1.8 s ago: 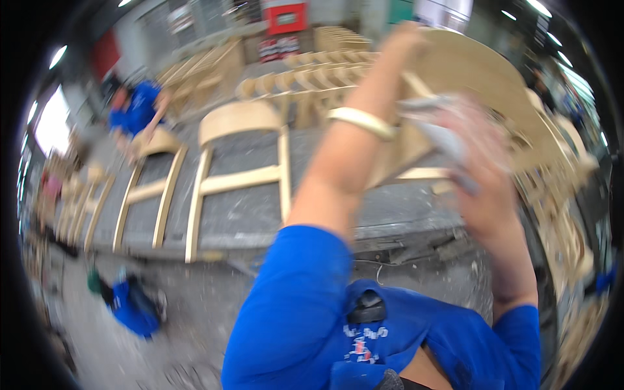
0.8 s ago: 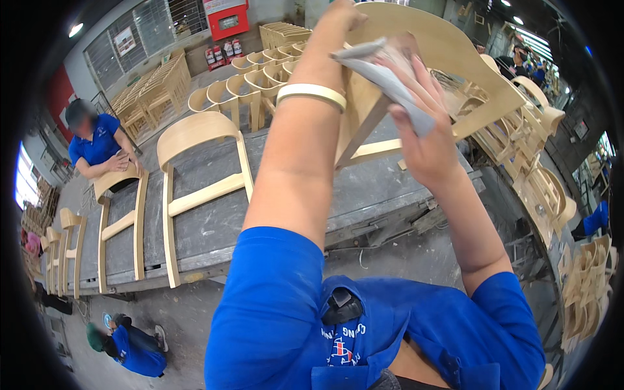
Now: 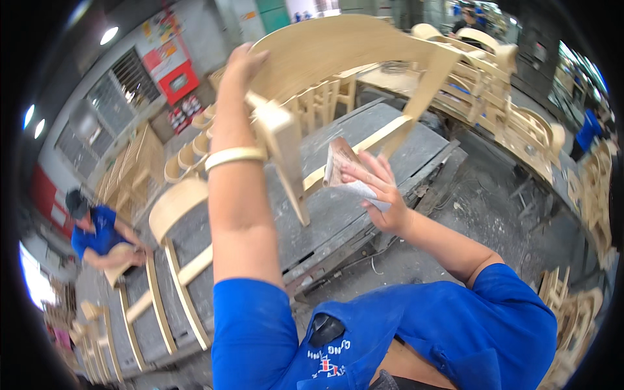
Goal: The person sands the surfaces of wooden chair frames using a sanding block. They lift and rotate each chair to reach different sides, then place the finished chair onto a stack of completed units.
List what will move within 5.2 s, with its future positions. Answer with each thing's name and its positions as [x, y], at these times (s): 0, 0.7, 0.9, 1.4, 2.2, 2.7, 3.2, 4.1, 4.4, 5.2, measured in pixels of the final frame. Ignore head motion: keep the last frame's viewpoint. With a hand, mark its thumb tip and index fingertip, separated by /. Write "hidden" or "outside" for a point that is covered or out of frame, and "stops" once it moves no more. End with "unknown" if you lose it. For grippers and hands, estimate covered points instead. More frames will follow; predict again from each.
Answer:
wooden chair frame with curved backrest: [336, 102] [361, 79] [357, 74] [346, 75] [354, 66] [414, 58] [384, 66] [357, 83] [415, 83] [417, 125]
folded grey sandpaper: [351, 174] [399, 81] [395, 52] [413, 26] [449, 84] [466, 82] [404, 107] [512, 86] [491, 103] [486, 139]
left hand: [266, 54]/[256, 50] [294, 29]/[292, 13] [296, 24]/[295, 9] [297, 17]/[290, 8] outside outside outside outside/[315, 6] [331, 0]/[327, 12] [319, 85]/[325, 105]
right hand: [359, 200]/[343, 178] [376, 110]/[389, 74] [380, 78]/[390, 46] [404, 42]/[410, 17] [455, 74]/[444, 59] [468, 79]/[464, 72] [410, 116]/[405, 104] [526, 84]/[516, 78] [501, 95]/[488, 92] [480, 131]/[467, 130]

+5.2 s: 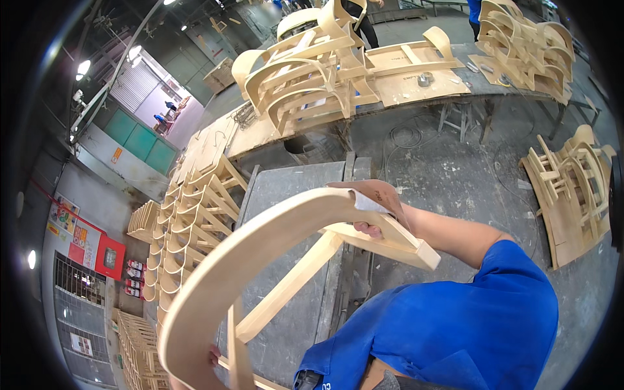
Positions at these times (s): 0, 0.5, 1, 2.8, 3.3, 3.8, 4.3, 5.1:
wooden chair frame with curved backrest: [278, 263] [332, 247] [459, 152] [413, 54] [409, 55] [400, 56] [400, 56] hidden
folded grey sandpaper: [371, 198] [408, 192] [540, 165] [448, 64] [442, 62] [440, 57] [398, 84] [443, 181]
left hand: [170, 329]/[193, 333] [227, 309]/[245, 318] [375, 166]/[373, 179] [392, 59]/[390, 64] [390, 59]/[387, 64] [390, 59]/[387, 61] [404, 85]/[394, 91] [451, 178]/[445, 194]
right hand: [354, 199]/[338, 207] [399, 200]/[389, 205] [529, 152]/[519, 142] [448, 59]/[448, 65] [443, 58]/[442, 63] [441, 50]/[439, 55] [393, 74]/[391, 80] [435, 174]/[431, 186]

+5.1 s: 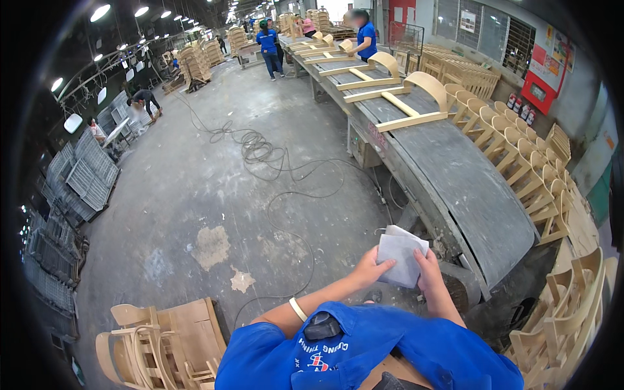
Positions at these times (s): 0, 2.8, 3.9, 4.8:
folded grey sandpaper: [401, 256] [419, 137] [429, 145] [420, 164]
wooden chair frame with curved backrest: [402, 101] [402, 101] [402, 101] [424, 99]
left hand: [395, 261]/[393, 247] [361, 41]/[359, 33] [408, 90]/[410, 95] [420, 73]/[423, 78]
right hand: [414, 250]/[410, 245] [423, 133]/[422, 139] [432, 140]/[435, 148] [423, 161]/[426, 168]

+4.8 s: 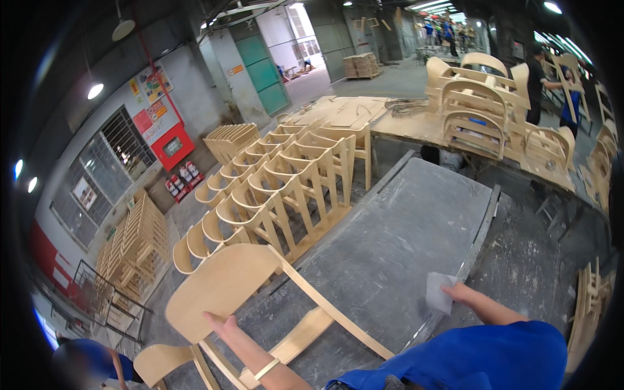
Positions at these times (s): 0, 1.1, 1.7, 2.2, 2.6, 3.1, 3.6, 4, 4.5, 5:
folded grey sandpaper: [441, 292] [426, 283] [436, 288] [434, 293] [444, 306] [451, 296] [471, 277] outside outside outside
wooden chair frame with curved backrest: [268, 312] [227, 300] [242, 388] outside outside outside outside outside outside outside
left hand: [201, 312]/[207, 307] [167, 389]/[161, 361] outside outside outside outside outside outside outside unknown
right hand: [440, 288]/[439, 283] [428, 278]/[424, 275] [437, 284]/[430, 279] [437, 292]/[429, 285] [447, 305]/[440, 297] [454, 293]/[446, 283] [477, 285]/[471, 268] outside outside outside

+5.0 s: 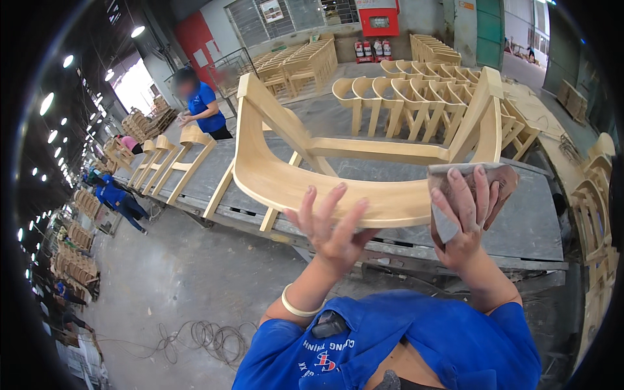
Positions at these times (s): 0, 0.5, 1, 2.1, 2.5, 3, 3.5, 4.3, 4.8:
folded grey sandpaper: [470, 198] [492, 164] hidden [389, 131] [417, 133] [422, 116] [409, 103] [499, 132] [539, 135]
wooden chair frame with curved backrest: [369, 161] [382, 201] [363, 196] [354, 94] [351, 105] [310, 121] [302, 144] [366, 121] [459, 122]
left hand: [374, 219]/[355, 202] [339, 256]/[330, 262] [320, 254]/[305, 257] [380, 46]/[321, 8] [321, 67]/[283, 37] [220, 174]/[188, 175] [206, 254]/[193, 230] [198, 251]/[200, 184] [263, 98]/[280, 84]
right hand: [431, 218]/[431, 189] [480, 162]/[476, 155] [458, 156]/[454, 145] [381, 143]/[379, 108] [428, 126]/[417, 123] [436, 119]/[426, 112] [411, 101]/[399, 98] [494, 112]/[483, 103] [548, 142]/[539, 128]

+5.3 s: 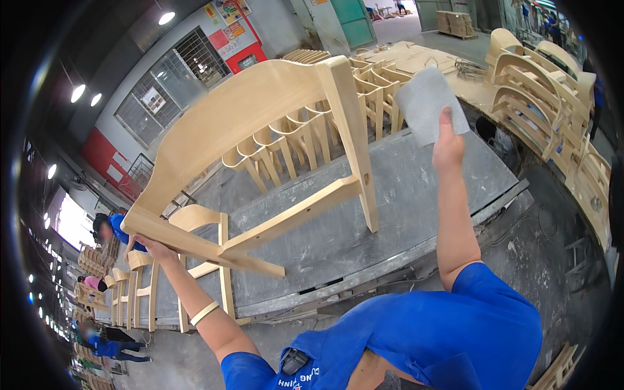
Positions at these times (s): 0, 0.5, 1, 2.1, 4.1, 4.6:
folded grey sandpaper: [429, 105] [367, 69] [184, 144] [146, 197] [140, 178] [143, 193]
wooden chair frame with curved backrest: [268, 166] [237, 200] [250, 178] [241, 196] [243, 192] [249, 188]
left hand: [133, 237]/[144, 216] [147, 240]/[163, 222] [205, 220]/[192, 213] [214, 224]/[198, 211] [218, 211]/[198, 203] [216, 207]/[198, 201]
right hand: [445, 107]/[441, 99] [359, 84]/[359, 52] [193, 154]/[166, 137] [151, 217]/[130, 202] [140, 192]/[145, 176] [148, 205]/[132, 189]

